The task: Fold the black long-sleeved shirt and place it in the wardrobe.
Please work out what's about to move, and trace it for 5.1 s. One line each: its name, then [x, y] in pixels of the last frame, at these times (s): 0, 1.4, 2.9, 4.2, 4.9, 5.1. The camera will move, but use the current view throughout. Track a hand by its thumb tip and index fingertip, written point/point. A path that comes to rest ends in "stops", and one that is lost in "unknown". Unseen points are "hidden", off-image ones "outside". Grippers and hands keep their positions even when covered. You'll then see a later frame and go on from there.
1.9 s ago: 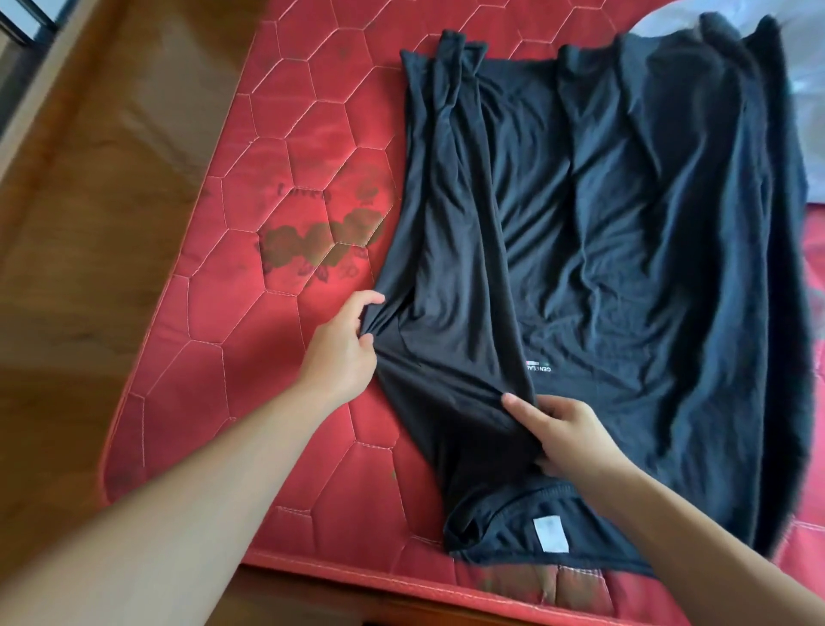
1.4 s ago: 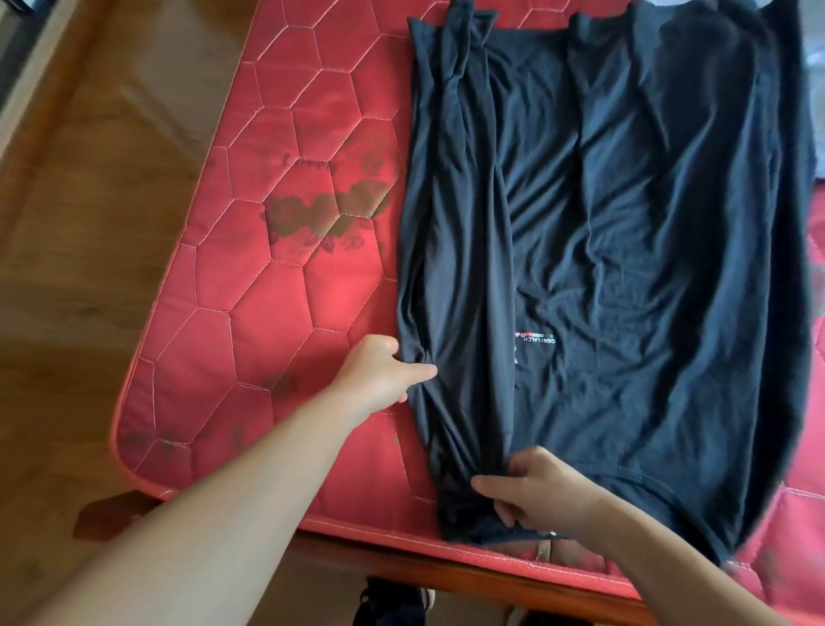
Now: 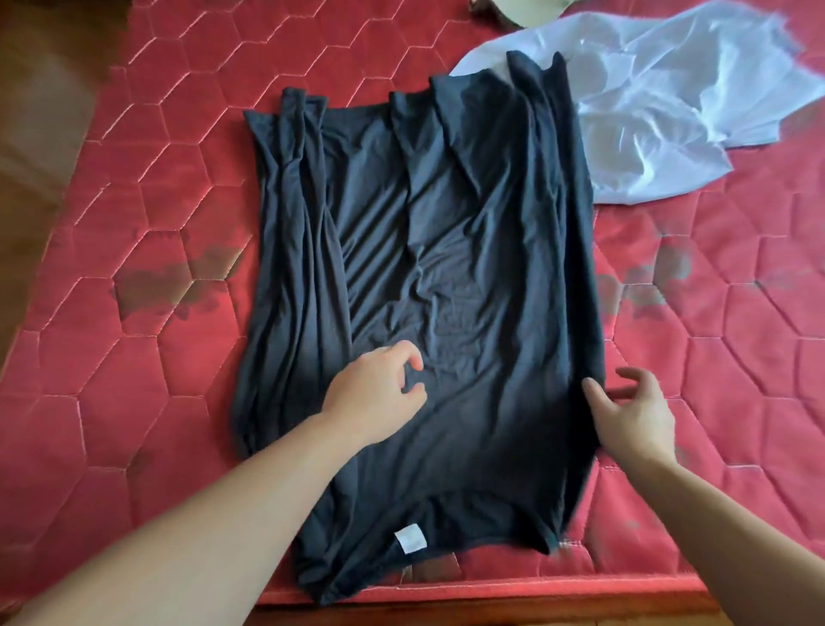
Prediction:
black long-sleeved shirt: [425, 316] [445, 296] [420, 270] [411, 239] stops
left hand: [421, 381]/[420, 369] [556, 313]/[550, 293] [410, 232]/[401, 201] [406, 247]/[402, 208] stops
right hand: [588, 380]/[608, 373] [607, 280]/[611, 297] [514, 142]/[522, 135] [511, 69]/[519, 84] [422, 104]/[429, 107] [438, 93]/[458, 108]

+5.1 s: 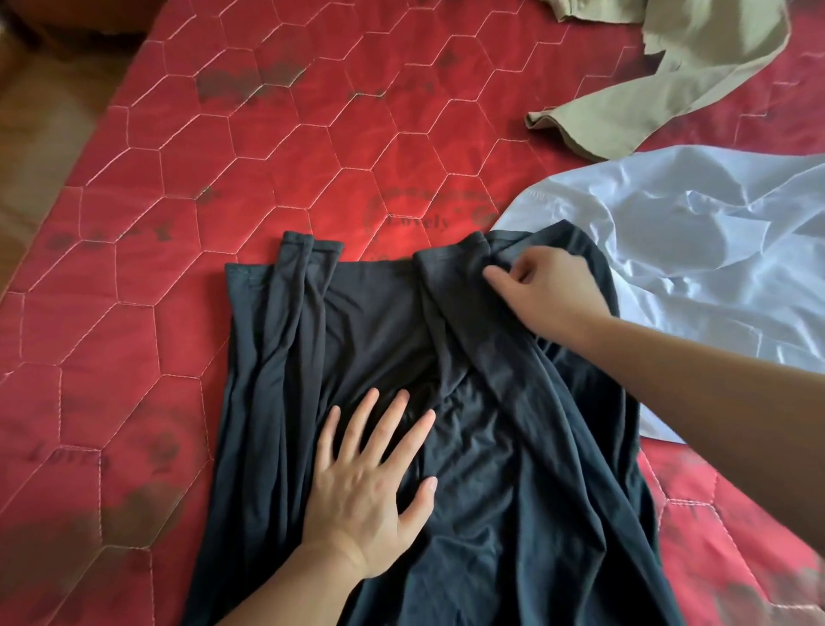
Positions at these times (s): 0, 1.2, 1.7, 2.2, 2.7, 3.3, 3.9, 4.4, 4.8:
black long-sleeved shirt: [438, 484] [434, 495] [436, 515] [428, 599] outside outside outside outside outside
left hand: [428, 485]/[426, 417] [426, 480]/[424, 416] [424, 476]/[423, 412] [431, 476]/[426, 414] outside outside outside outside outside
right hand: [490, 266]/[516, 284] [542, 223]/[543, 229] [573, 360]/[592, 341] outside outside outside outside outside outside

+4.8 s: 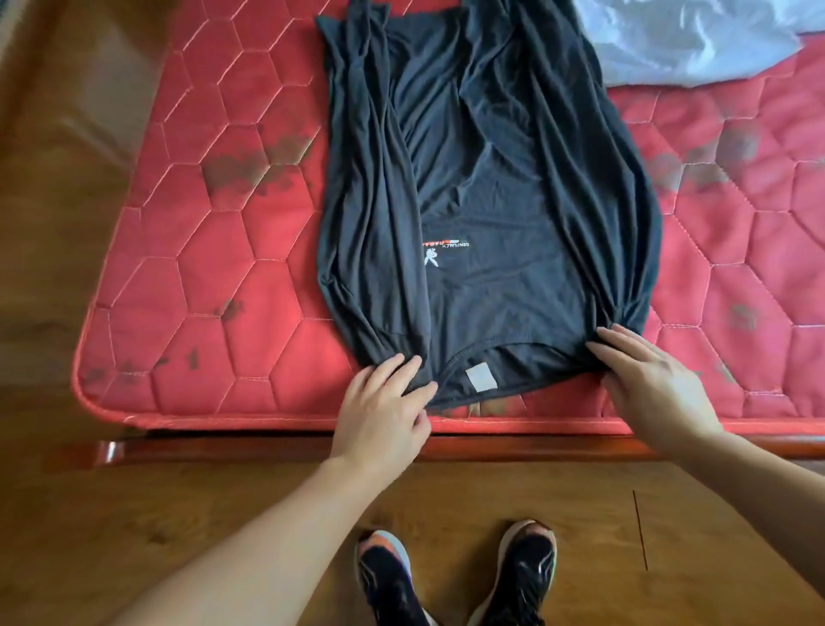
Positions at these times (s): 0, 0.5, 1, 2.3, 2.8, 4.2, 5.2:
black long-sleeved shirt: [483, 194] [482, 216] [484, 233] [468, 152] [467, 172] [464, 159] [466, 139]
left hand: [414, 426]/[428, 395] [383, 381]/[397, 375] [367, 437]/[368, 403] [343, 30]/[337, 64] [365, 50]/[365, 60] [347, 44]/[344, 53] [445, 221]/[447, 180]
right hand: [612, 383]/[592, 349] [620, 406]/[616, 408] [687, 420]/[671, 424] [578, 25]/[566, 31] [556, 42]/[546, 48] [553, 11]/[549, 25] [516, 219]/[510, 178]

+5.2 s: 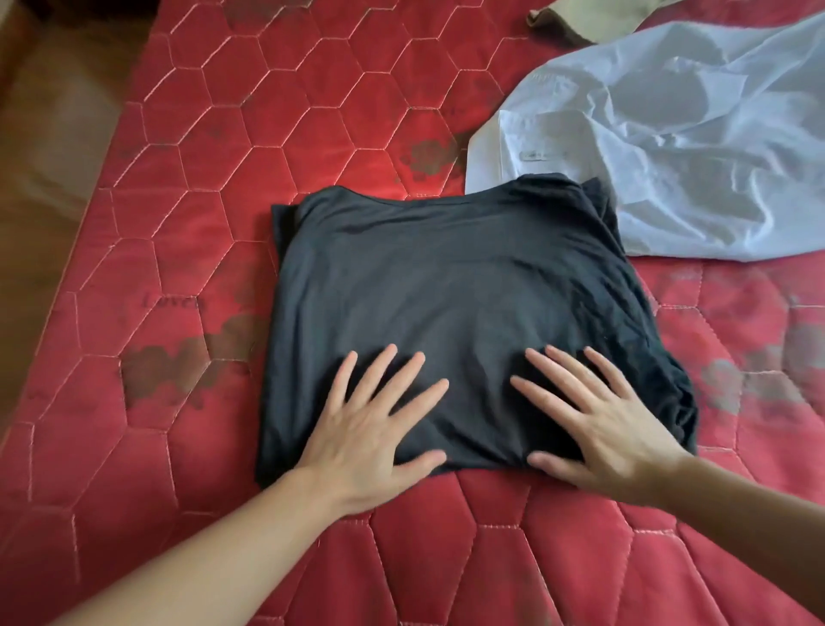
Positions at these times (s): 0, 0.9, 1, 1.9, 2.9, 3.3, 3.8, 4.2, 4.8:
black long-sleeved shirt: [464, 329] [443, 361] [442, 366] [435, 372] [341, 347] [345, 333] [349, 358] [335, 442] outside
left hand: [437, 455]/[440, 385] [344, 509]/[393, 431] [422, 572]/[468, 493] [575, 524]/[593, 499] [255, 366]/[252, 381] [270, 386]/[239, 380] [276, 451]/[294, 437] [268, 550]/[302, 508] outside
right hand: [530, 451]/[520, 377] [537, 570]/[523, 520] [550, 574]/[537, 539] [592, 381]/[589, 400] [405, 288]/[396, 280] [328, 502]/[339, 446] [379, 464]/[393, 505] [415, 530]/[418, 528] outside

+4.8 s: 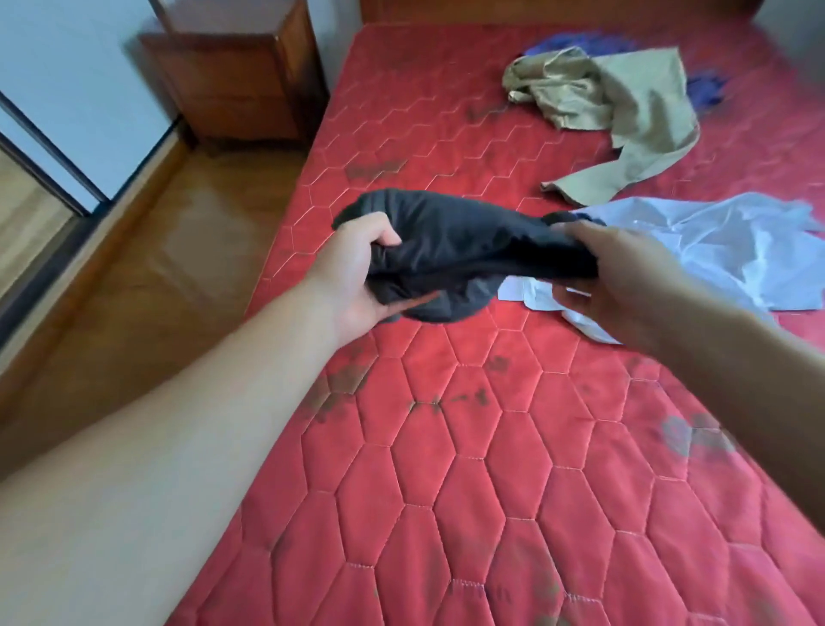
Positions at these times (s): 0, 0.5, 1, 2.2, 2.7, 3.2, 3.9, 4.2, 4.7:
black long-sleeved shirt: [458, 245] [478, 507] [478, 433] [425, 354] hidden hidden hidden hidden outside
left hand: [398, 250]/[416, 231] [416, 607]/[429, 590] [415, 408]/[430, 425] [362, 365]/[380, 360] unknown
right hand: [547, 229]/[551, 227] outside [558, 407]/[532, 430] [509, 392]/[490, 379] unknown

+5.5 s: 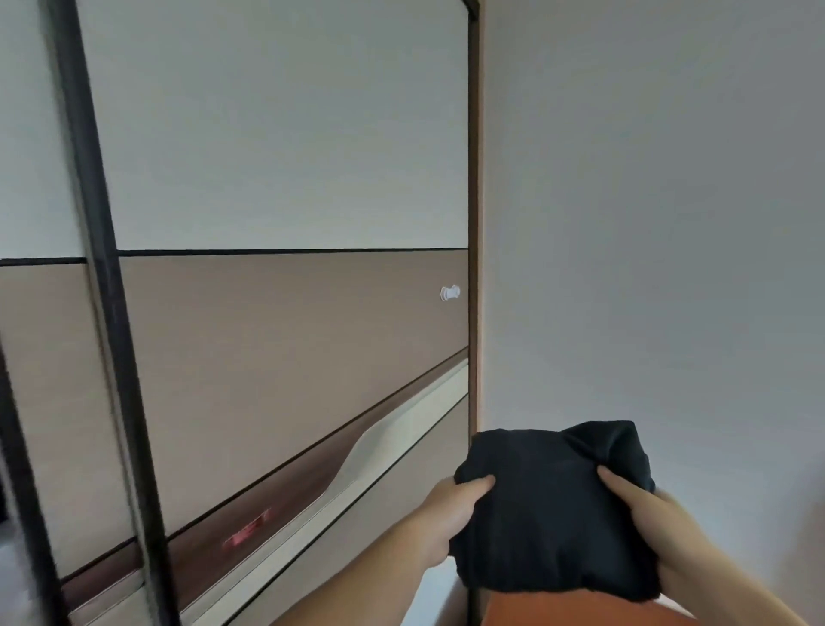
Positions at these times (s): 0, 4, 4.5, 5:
black long-sleeved shirt: [554, 514] [443, 400] [419, 409] [378, 430]
white and brown sliding wardrobe door: [303, 342] hidden [66, 434] outside
right hand: [595, 467]/[595, 471] [443, 370]/[439, 374] [416, 378]/[413, 385] [371, 395]/[369, 404]

